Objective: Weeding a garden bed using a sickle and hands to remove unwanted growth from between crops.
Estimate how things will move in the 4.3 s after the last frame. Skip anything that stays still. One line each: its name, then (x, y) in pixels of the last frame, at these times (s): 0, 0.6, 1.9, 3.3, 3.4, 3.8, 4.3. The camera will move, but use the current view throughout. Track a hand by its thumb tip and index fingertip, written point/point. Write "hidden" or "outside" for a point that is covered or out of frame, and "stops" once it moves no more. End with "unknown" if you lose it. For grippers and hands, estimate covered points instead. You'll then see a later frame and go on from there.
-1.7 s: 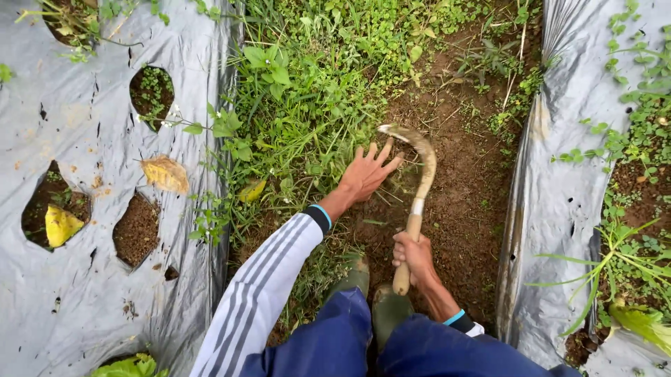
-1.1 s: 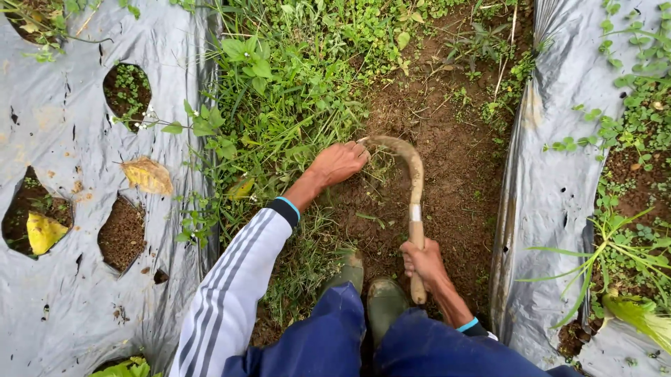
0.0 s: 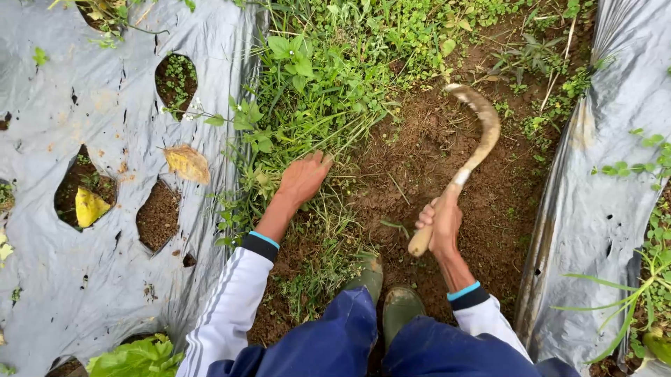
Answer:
sickle with wooden handle: (468, 168) (442, 169) (417, 168) (412, 154) (431, 139) (389, 153) (375, 176)
left hand: (313, 174)/(327, 162) (331, 176)/(341, 177) (327, 181)/(343, 172) (322, 183)/(344, 170) (322, 185)/(345, 172) (324, 185)/(345, 170) (353, 166)/(369, 151)
right hand: (449, 186)/(433, 200) (434, 190)/(419, 207) (414, 192)/(402, 212) (407, 177)/(395, 196) (416, 161)/(400, 176) (391, 175)/(384, 196) (373, 199)/(369, 220)

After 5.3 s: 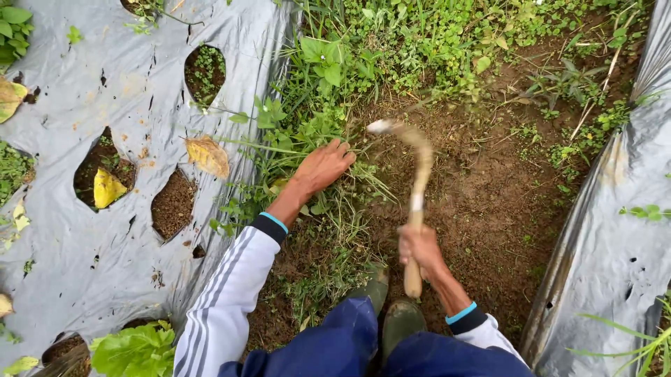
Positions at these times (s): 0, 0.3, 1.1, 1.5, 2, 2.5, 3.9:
sickle with wooden handle: (418, 193) (457, 185) (400, 185) (419, 166) (390, 179) (403, 170) (396, 150)
bunch of green weeds: (335, 204) (332, 214) (322, 213) (323, 217) (322, 219) (322, 222) (320, 227)
left hand: (334, 161)/(350, 157) (329, 170)/(340, 167) (310, 177)/(321, 170) (309, 187)/(319, 175) (304, 196)/(318, 184) (308, 200)/(318, 185) (303, 209)/(319, 191)
right hand: (400, 229)/(399, 233) (409, 215)/(409, 217) (397, 225)/(395, 227) (399, 204)/(399, 205) (386, 221)/(388, 224) (391, 210)/(388, 211) (376, 190)/(378, 190)

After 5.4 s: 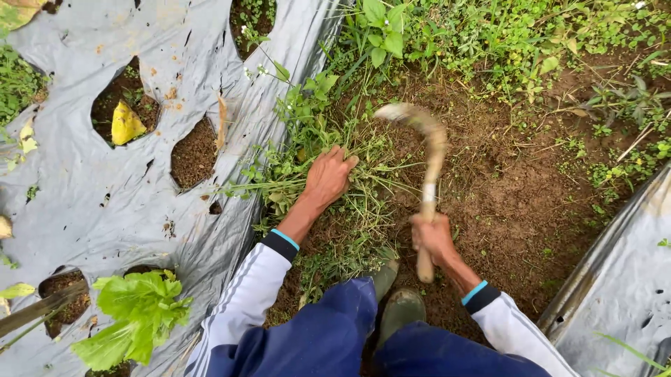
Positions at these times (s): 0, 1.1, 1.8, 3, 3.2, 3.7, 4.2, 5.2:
sickle with wooden handle: (430, 183) (412, 215) (439, 207) (447, 170) (402, 175) (448, 157) (391, 203) (396, 179)
bunch of green weeds: (344, 201) (335, 208) (349, 207) (338, 214) (338, 210) (334, 214) (335, 212) (326, 221)
left hand: (338, 167)/(349, 167) (338, 195)/(348, 194) (376, 173)/(378, 175) (322, 202)/(320, 190) (321, 196)/(330, 170) (332, 171)/(326, 164) (327, 176)/(326, 173) (300, 230)/(294, 212)
right hand: (412, 219)/(410, 223) (412, 250)/(416, 253) (430, 243)/(433, 252) (420, 205)/(420, 205) (399, 211)/(400, 216) (417, 185)/(419, 190) (401, 240)/(403, 246) (393, 216)/(390, 221)

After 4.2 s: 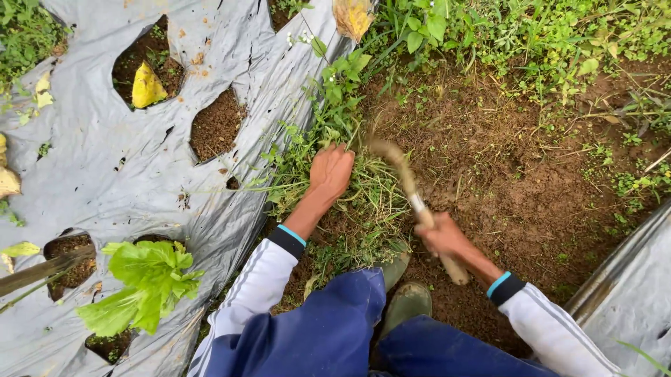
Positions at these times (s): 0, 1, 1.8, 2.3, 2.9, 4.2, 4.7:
sickle with wooden handle: (411, 193) (419, 168) (398, 163) (431, 138) (421, 147) (424, 183) (459, 155)
dry yellow-brown leaf: (352, 17) (352, 17) (352, 17) (352, 17) (349, 75) (343, 121) (334, 161)
left hand: (347, 159)/(345, 157) (316, 211)/(311, 192) (329, 218)/(316, 171) (331, 220)/(322, 172) (328, 220)/(320, 173) (347, 151)/(349, 141) (335, 181)/(337, 182)
right hand: (418, 230)/(419, 237) (412, 205)/(408, 211) (401, 201)/(402, 205) (405, 173)/(405, 175) (404, 183)/(404, 186) (430, 226)/(432, 229) (430, 192)/(429, 194)

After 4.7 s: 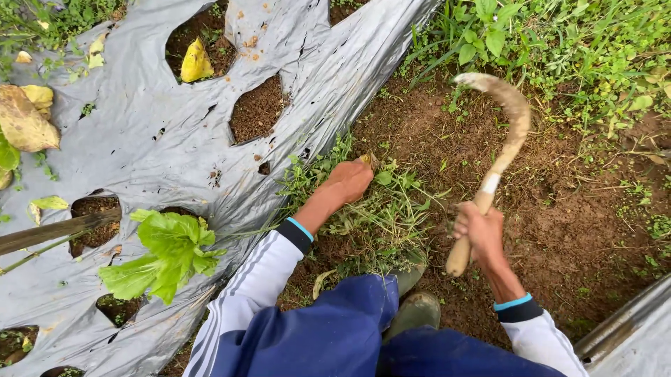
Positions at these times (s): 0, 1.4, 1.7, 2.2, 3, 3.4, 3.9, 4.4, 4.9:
sickle with wooden handle: (495, 173) (462, 177) (423, 181) (436, 179) (407, 202) (411, 200) (422, 195) (482, 201) (442, 212)
bunch of green weeds: (372, 209) (374, 209) (365, 207) (365, 209) (361, 212) (363, 217) (364, 215) (366, 208) (361, 222)
dry yellow-brown leaf: (366, 162) (378, 165) (378, 165) (378, 165) (377, 170) (379, 172) (379, 170) (379, 170) (376, 179)
left hand: (363, 183)/(364, 184) (350, 162)/(350, 139) (344, 161)/(338, 164) (345, 169)/(345, 170) (348, 196)/(349, 193) (337, 191)/(327, 174) (355, 198)/(353, 178) (346, 178)/(349, 175) (353, 281)/(360, 221)
right hand: (460, 206)/(459, 208) (435, 212)/(434, 214) (408, 218)/(412, 225) (419, 215)/(418, 219) (418, 239)/(418, 242) (414, 240)/(418, 247) (420, 233)/(420, 237) (459, 239)/(458, 244) (440, 249)/(442, 252)

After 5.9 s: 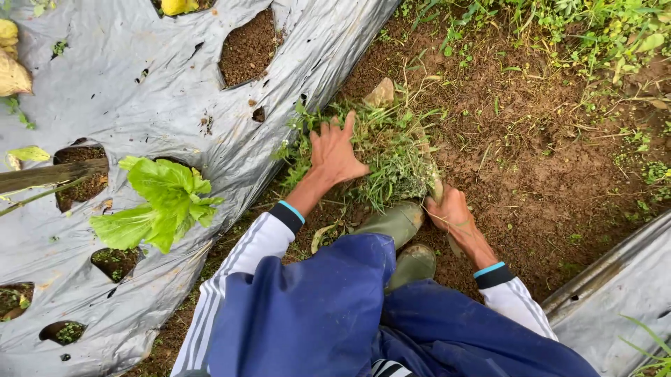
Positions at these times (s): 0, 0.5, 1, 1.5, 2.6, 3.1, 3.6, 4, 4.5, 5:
sickle with wooden handle: (431, 171) (434, 189) (509, 249) hidden hidden hidden hidden hidden hidden hidden
bunch of green weeds: (372, 152) (374, 160) (393, 178) (467, 244) outside outside outside outside stops
dry yellow-brown leaf: (380, 93) (385, 88) (485, 77) hidden hidden outside outside hidden hidden hidden
left hand: (372, 169)/(350, 113) (381, 147)/(355, 114) (473, 151)/(416, 126) unknown
right hand: (429, 203)/(434, 205) (423, 197)/(428, 206) (497, 277)/(502, 282) unknown

